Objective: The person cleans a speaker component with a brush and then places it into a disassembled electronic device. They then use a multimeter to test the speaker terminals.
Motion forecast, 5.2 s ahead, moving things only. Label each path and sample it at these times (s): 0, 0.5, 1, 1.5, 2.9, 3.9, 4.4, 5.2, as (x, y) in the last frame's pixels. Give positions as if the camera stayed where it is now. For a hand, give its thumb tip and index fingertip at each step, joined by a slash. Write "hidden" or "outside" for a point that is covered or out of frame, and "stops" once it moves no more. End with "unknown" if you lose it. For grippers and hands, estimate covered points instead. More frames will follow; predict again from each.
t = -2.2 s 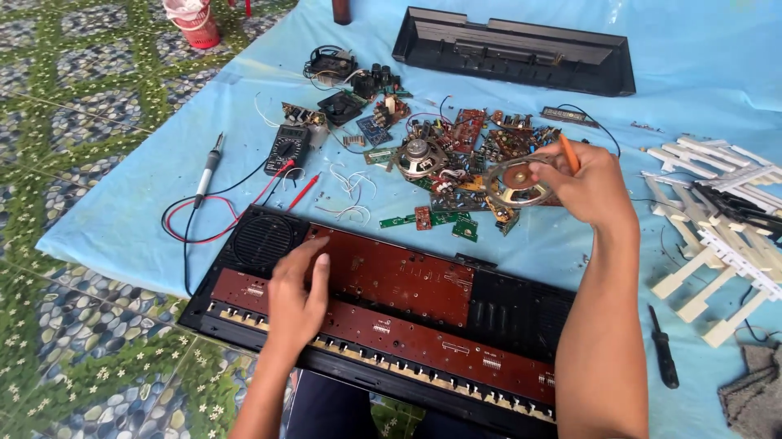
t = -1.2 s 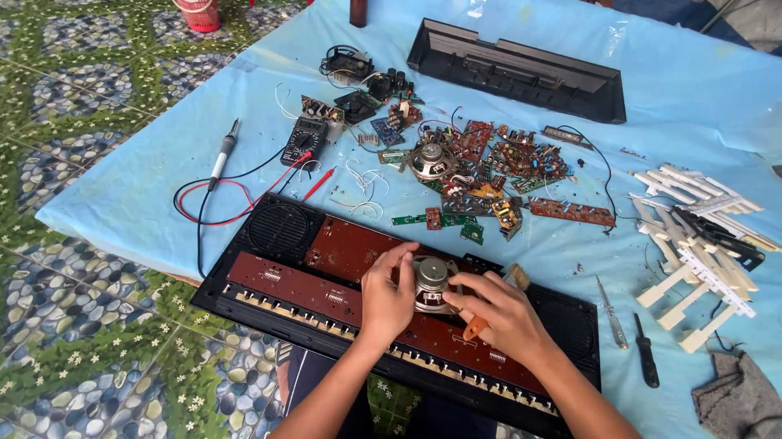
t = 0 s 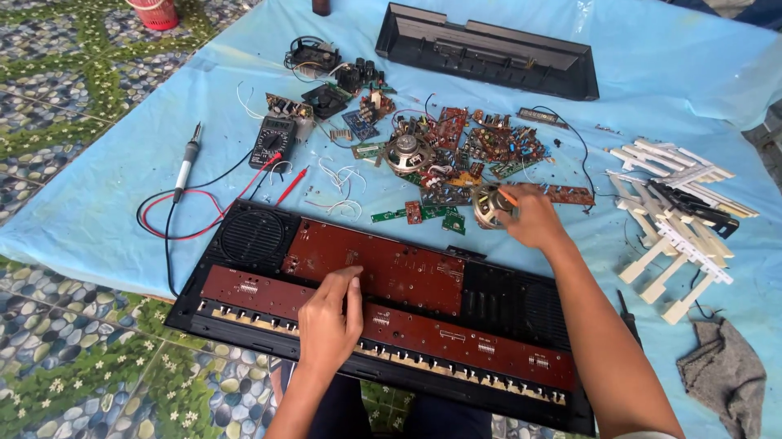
small metal speaker with silver frame: (407, 152) (403, 153) (408, 147) (430, 143) (446, 179) (419, 175) stops
paintbrush with orange handle: (508, 196) (429, 143) (424, 134) (422, 178) (529, 167) (462, 148) (456, 154) (462, 159)
left hand: (353, 285)/(361, 273) (360, 287)/(364, 274) (340, 255)/(339, 232) (409, 126)/(421, 137) (421, 144)/(458, 160) (386, 153)/(403, 168) (376, 163)/(398, 172) (367, 144)/(401, 166)
right hand: (496, 214)/(504, 186) (410, 157)/(434, 129) (403, 151)/(418, 125) (434, 178)/(424, 152) (569, 120)/(528, 134) (474, 130)/(467, 139) (466, 134)/(459, 147) (466, 141)/(458, 155)

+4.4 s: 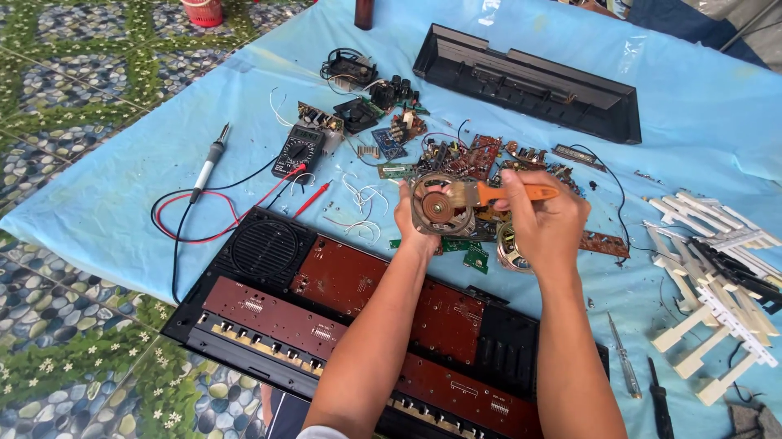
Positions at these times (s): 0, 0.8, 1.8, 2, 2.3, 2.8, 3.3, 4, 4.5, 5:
small metal speaker with silver frame: (441, 205) (445, 206) (437, 203) (442, 209) (444, 210) (446, 212) (437, 205) (464, 184) (465, 207) (458, 202)
paintbrush with orange handle: (499, 193) (505, 200) (490, 210) (508, 190) (511, 188) (513, 195) (527, 196) (528, 196) (521, 200) (553, 211)
left hand: (403, 184)/(425, 196) (398, 165)/(431, 192) (395, 172)/(423, 192) (401, 172)/(432, 194) (399, 174)/(430, 193) (405, 173)/(438, 197) (398, 181)/(433, 193) (409, 172)/(434, 183) (426, 157)/(493, 166) (423, 167)/(470, 173)
right hand: (513, 172)/(502, 186) (512, 181)/(501, 195) (502, 185)/(497, 195) (518, 176)/(507, 187) (524, 173)/(512, 184) (529, 169)/(522, 183) (513, 177)/(504, 193) (496, 190)/(487, 193) (495, 196)/(493, 195) (618, 162)/(553, 183)

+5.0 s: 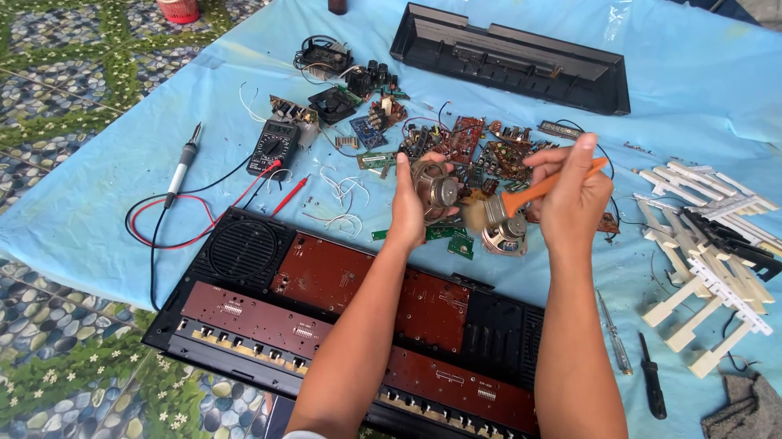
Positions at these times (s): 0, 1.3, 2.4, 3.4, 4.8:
small metal speaker with silver frame: (436, 190) (408, 184) (416, 187) (435, 190) (421, 182)
paintbrush with orange handle: (528, 195) (459, 194) (494, 183) (490, 175) (508, 175)
left hand: (397, 156)/(447, 159) (364, 174)/(400, 161) (368, 165)/(411, 153) (408, 166)/(421, 178) (368, 166)/(410, 187)
right hand: (589, 140)/(527, 165) (473, 172)/(462, 190) (498, 164)/(488, 181) (515, 152)/(498, 171) (524, 151)/(509, 169)

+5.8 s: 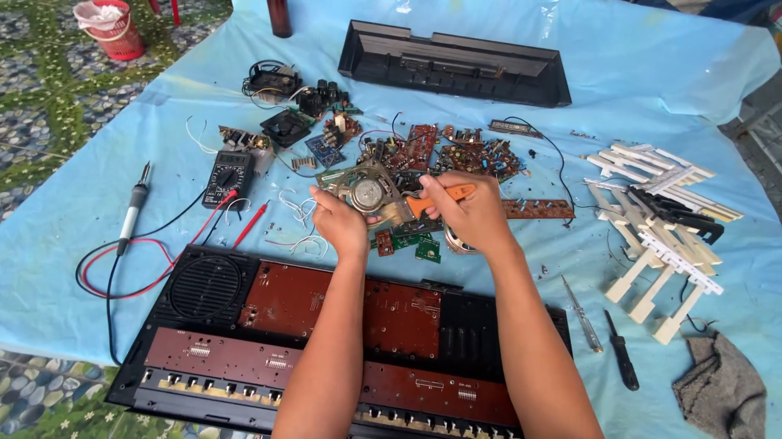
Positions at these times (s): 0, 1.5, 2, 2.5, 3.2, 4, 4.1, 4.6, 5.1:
small metal speaker with silver frame: (367, 194) (359, 197) (364, 193) (368, 183) (304, 275) (358, 318) (349, 321) (337, 314) (359, 337)
paintbrush with orange handle: (426, 202) (418, 198) (422, 198) (428, 194) (528, 185) (513, 244) stops
opened black electronic keyboard with brown circuit boards: (345, 351) (345, 351) (345, 351) (345, 351) (345, 351) (345, 351) (345, 351) (339, 363) (354, 371)
left hand: (319, 190)/(356, 202) (319, 189)/(355, 195) (326, 186)/(359, 190) (335, 179)/(376, 185) (234, 271)/(278, 273) (312, 282)/(357, 307) (305, 280)/(351, 312) (154, 339)/(136, 343) (107, 383)/(119, 406)
right hand: (426, 181)/(425, 204) (417, 179)/(417, 198) (424, 177)/(416, 198) (437, 169)/(425, 191) (523, 177)/(522, 182) (372, 341)/(362, 299) (360, 343)/(353, 300) (349, 332)/(349, 297) (365, 355)/(373, 322)

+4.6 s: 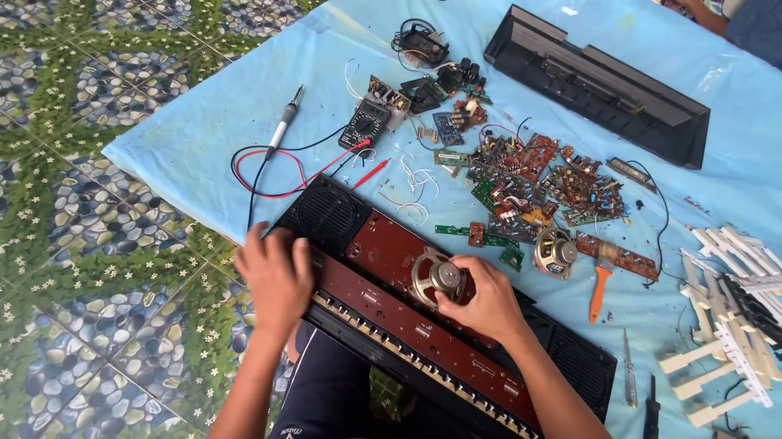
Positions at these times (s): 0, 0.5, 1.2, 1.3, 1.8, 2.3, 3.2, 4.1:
small metal speaker with silver frame: (439, 278) (448, 304) (431, 284) (410, 270) (331, 228) stops
opened black electronic keyboard with brown circuit boards: (415, 315) (423, 326) (440, 325) stops
left hand: (303, 240)/(289, 237) (257, 257)/(253, 276) (264, 266)/(265, 276) (260, 265)/(260, 275) (285, 269)/(273, 248) (297, 270)/(281, 249) (313, 268)/(295, 248) (320, 263)/(305, 237)
right hand: (443, 296)/(454, 269) (449, 320)/(464, 296) (431, 301)/(449, 275) (410, 285)/(428, 258) (332, 239)/(350, 213) (331, 240)/(353, 219) (327, 243)/(349, 218) (337, 250)/(350, 217)

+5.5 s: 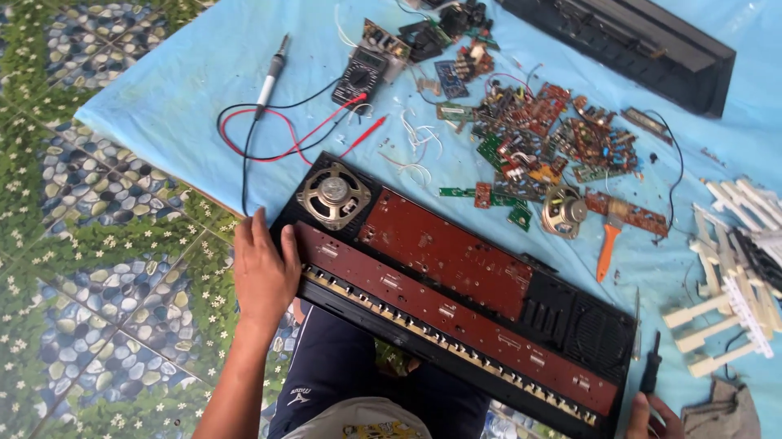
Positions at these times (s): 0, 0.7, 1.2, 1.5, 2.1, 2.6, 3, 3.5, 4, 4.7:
small metal speaker with silver frame: (334, 194) (334, 194) (334, 194) (334, 194) (334, 194) (334, 194) (334, 194) (336, 203) (341, 200) (419, 236)
opened black electronic keyboard with brown circuit boards: (451, 295) (446, 304) (453, 310) (426, 309) (425, 309) (432, 306) stops
left hand: (290, 228)/(263, 208) (281, 235)/(283, 244) (279, 237)/(280, 239) (249, 231)/(257, 233) (298, 230)/(284, 206) (253, 252)/(260, 241) (265, 245)/(261, 232) (338, 230)/(305, 192) (324, 210)/(310, 201) (402, 240)/(387, 234)
right hand: (640, 395)/(646, 397) (637, 389)/(627, 395) (643, 409)/(640, 406) (621, 404)/(618, 402) (626, 400)/(625, 401) (617, 361)/(633, 353) (637, 367)/(641, 361) (615, 349)/(620, 340) (606, 372)/(610, 363) (584, 385)/(597, 377)

